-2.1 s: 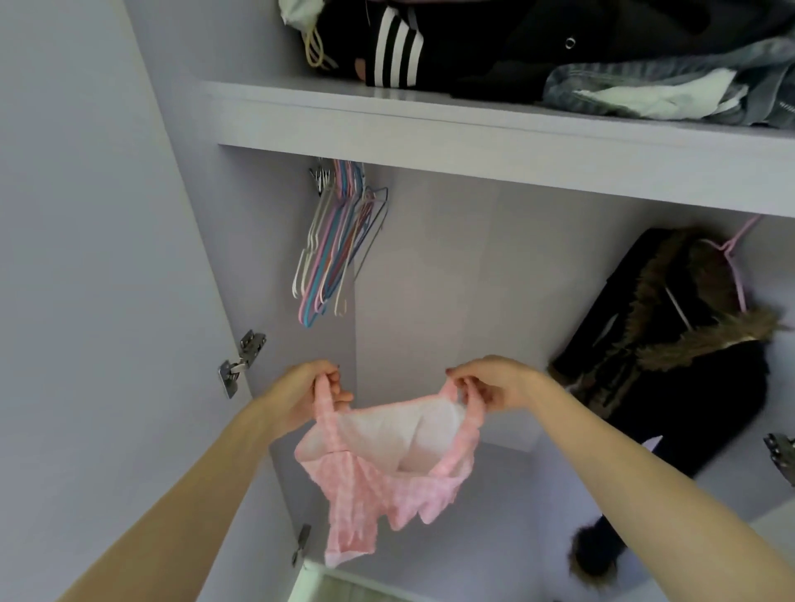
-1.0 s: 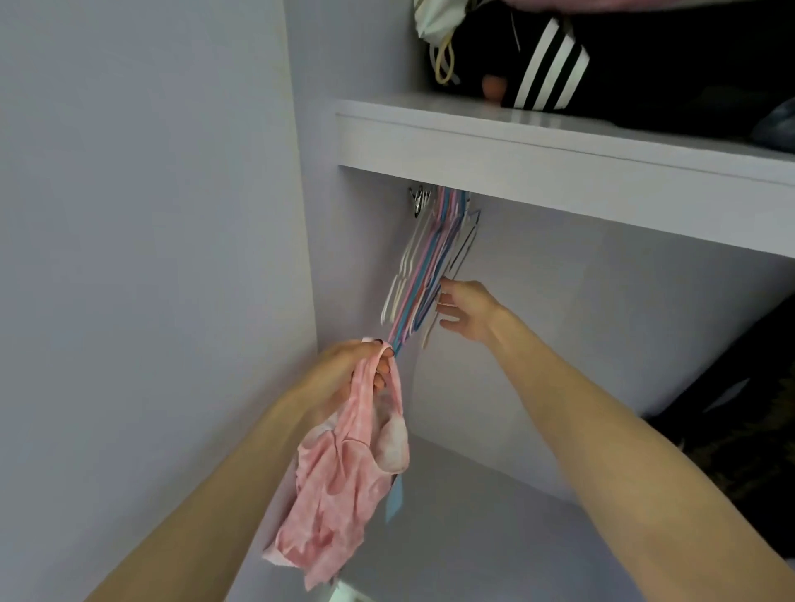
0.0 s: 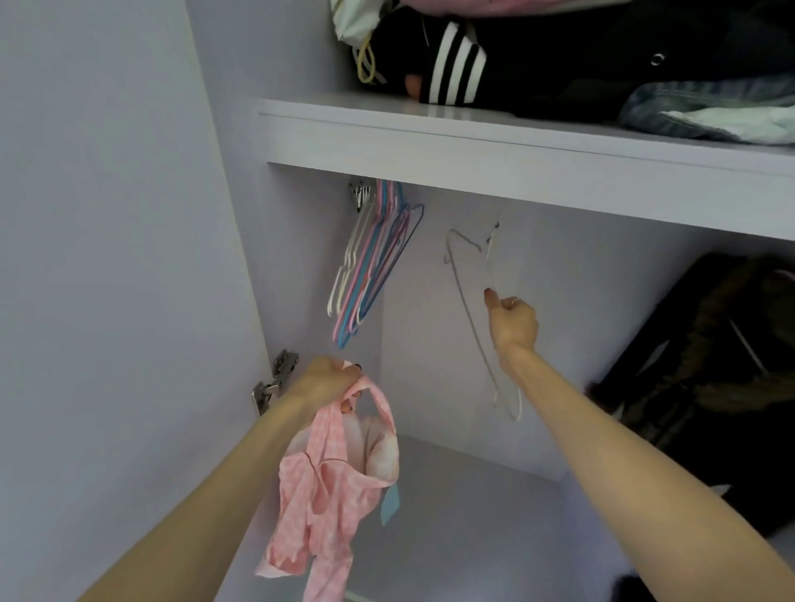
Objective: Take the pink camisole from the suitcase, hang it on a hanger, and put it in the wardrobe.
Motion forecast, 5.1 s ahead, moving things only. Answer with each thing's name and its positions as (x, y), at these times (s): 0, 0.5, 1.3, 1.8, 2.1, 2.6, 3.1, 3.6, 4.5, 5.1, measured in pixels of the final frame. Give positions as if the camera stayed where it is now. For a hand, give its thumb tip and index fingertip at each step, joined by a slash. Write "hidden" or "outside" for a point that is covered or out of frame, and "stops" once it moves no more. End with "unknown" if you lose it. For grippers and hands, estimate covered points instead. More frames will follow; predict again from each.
pink gingham camisole: (333, 484) (377, 483) (353, 469) (369, 486) (374, 457) (492, 446) (409, 484) (485, 497) (702, 458) (654, 446)
pale cream wire hanger: (484, 317) (531, 454) (506, 453) (521, 449) (544, 455) (537, 394) (498, 399) (503, 393) (794, 360) (765, 352)
left hand: (358, 371)/(362, 387) (394, 391)/(398, 404) (372, 379)/(374, 380) (368, 429)/(409, 395) (389, 390)/(404, 386) (417, 424)/(447, 434) (445, 450)/(471, 452) (481, 462)/(487, 455) (671, 276)/(757, 202) (667, 262)/(777, 191)
right hand: (493, 291)/(491, 312) (545, 375)/(516, 394) (524, 384)/(522, 414) (543, 373)/(536, 406) (564, 369)/(554, 396) (607, 364)/(594, 365) (528, 333)/(530, 347) (495, 359)/(492, 360) outside outside/(776, 342)

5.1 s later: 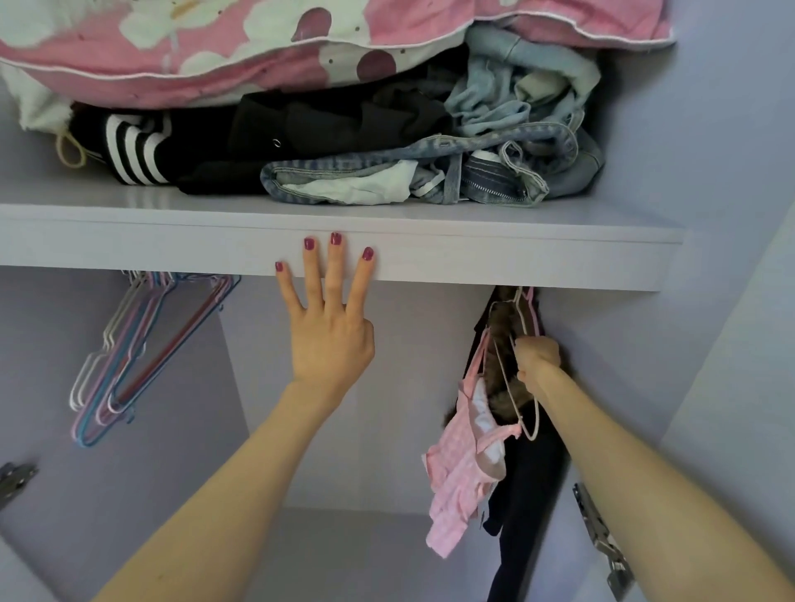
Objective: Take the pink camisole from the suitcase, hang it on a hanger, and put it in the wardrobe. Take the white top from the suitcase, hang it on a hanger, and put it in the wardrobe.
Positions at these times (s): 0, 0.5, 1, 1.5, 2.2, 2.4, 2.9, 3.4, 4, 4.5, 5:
pink gingham camisole: (466, 465) (479, 452) (480, 433) stops
pale cream wire hanger: (512, 360) (510, 348) (510, 329) stops
left hand: (341, 307)/(361, 242) (353, 341)/(366, 262) outside/(373, 549) outside outside outside outside outside unknown
right hand: (523, 342)/(515, 350) (531, 370)/(539, 358) outside/(463, 595) outside unknown

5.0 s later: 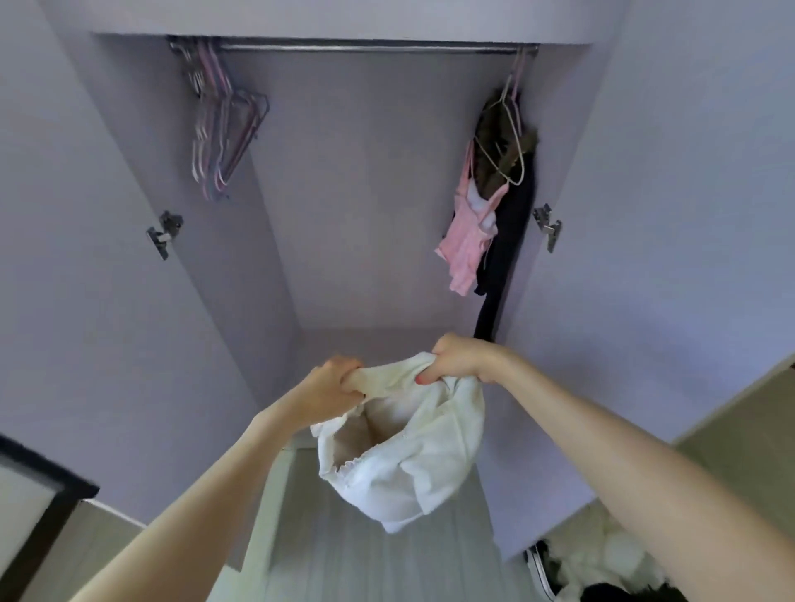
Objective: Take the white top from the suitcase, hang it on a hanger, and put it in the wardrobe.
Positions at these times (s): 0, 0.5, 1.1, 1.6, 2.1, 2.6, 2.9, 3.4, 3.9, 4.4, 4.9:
white long-sleeved top: (400, 441) (383, 300) (315, 270) (268, 254) (205, 241) (201, 239) (213, 237) (247, 232) (286, 255) (282, 276) (288, 245)
blue wire hanger: (245, 139) (245, 139) (245, 139) (245, 139) (239, 129) (250, 125) (275, 119) (317, 137) (345, 220) (358, 240) (320, 232)
left hand: (358, 391)/(362, 387) (280, 232)/(275, 239) (211, 227)/(214, 226) (187, 189)/(198, 189) (171, 173)/(181, 171) (162, 170)/(172, 170) (184, 176)/(193, 173) (229, 169)/(221, 170) (235, 207)/(246, 200) (239, 206)/(245, 210) (277, 182)/(282, 185)
right hand: (418, 384)/(440, 374) (435, 240)/(429, 242) (371, 208)/(368, 210) (314, 202)/(315, 193) (215, 137)/(214, 141) (234, 123)/(223, 120) (268, 117)/(258, 101) (307, 115)/(318, 132) (346, 182)/(334, 193) (351, 203)/(367, 205) (304, 168)/(311, 200)

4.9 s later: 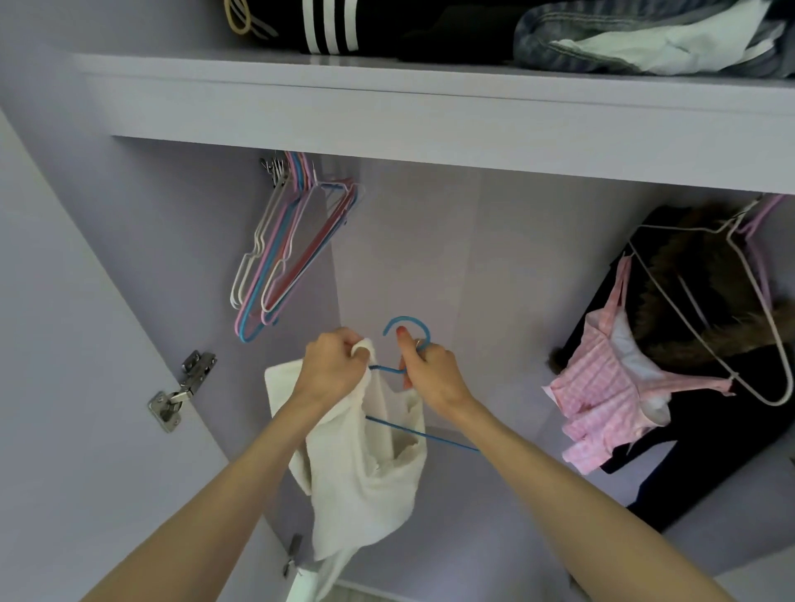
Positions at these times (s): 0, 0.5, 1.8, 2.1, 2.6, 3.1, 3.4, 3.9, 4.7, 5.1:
white long-sleeved top: (354, 465) (365, 440) (337, 442) (364, 429) (405, 417) (415, 438) (391, 425) (407, 411) (432, 416) (433, 421)
blue wire hanger: (404, 397) (401, 355) (324, 329) (324, 336) (364, 352) (391, 369) (375, 360) (379, 345) (435, 329) (435, 326)
left hand: (357, 343)/(363, 344) (370, 323)/(368, 324) (281, 278)/(291, 311) (286, 294)/(306, 319) (345, 305)/(342, 331) (386, 320)/(378, 348) (361, 309)/(366, 334) (374, 295)/(374, 316) (396, 312)/(398, 319) (383, 303)/(383, 320)
right hand: (400, 327)/(402, 374) (419, 304)/(426, 330) (418, 368)/(422, 369) (464, 373)/(462, 365) (501, 327)/(506, 335) (451, 324)/(452, 316) (472, 363)/(456, 349) (442, 324)/(456, 326) (507, 325)/(533, 344) (534, 344)/(543, 343)

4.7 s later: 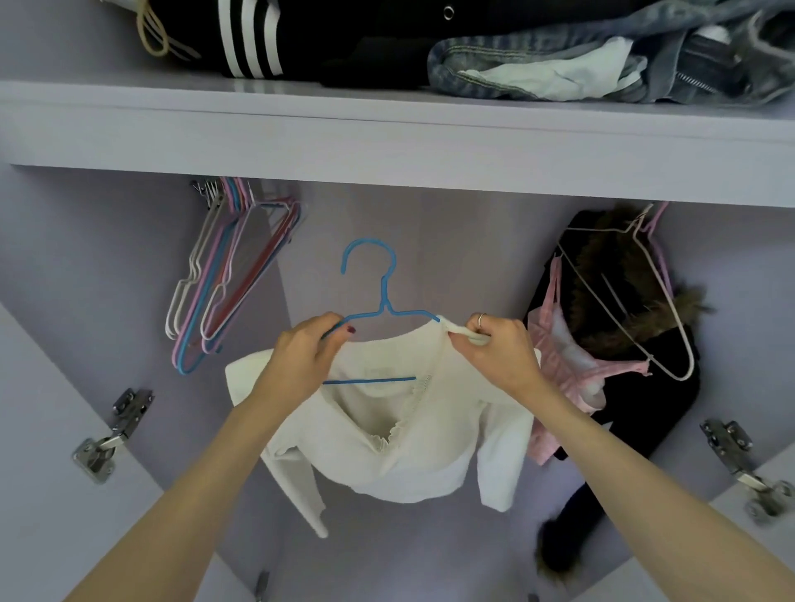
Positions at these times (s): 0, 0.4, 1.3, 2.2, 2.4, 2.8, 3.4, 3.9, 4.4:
white long-sleeved top: (385, 428) (383, 432) (565, 397) (565, 353) (566, 348) (565, 370) (577, 373) stops
blue wire hanger: (383, 341) (381, 339) (601, 291) (633, 248) (634, 247) (633, 266) (652, 273) (651, 287) (651, 287)
left hand: (343, 329)/(346, 335) (329, 320)/(331, 337) (482, 249)/(530, 202) (483, 228)/(543, 157) (482, 229)/(548, 158) (481, 226)/(546, 155) (488, 269)/(532, 185) (540, 576)/(549, 556) outside
right hand: (452, 331)/(477, 347) (478, 347)/(487, 345) (647, 308)/(637, 321) (660, 263)/(652, 267) (662, 262)/(648, 271) (648, 294)/(651, 294) (661, 328)/(665, 325) outside outside

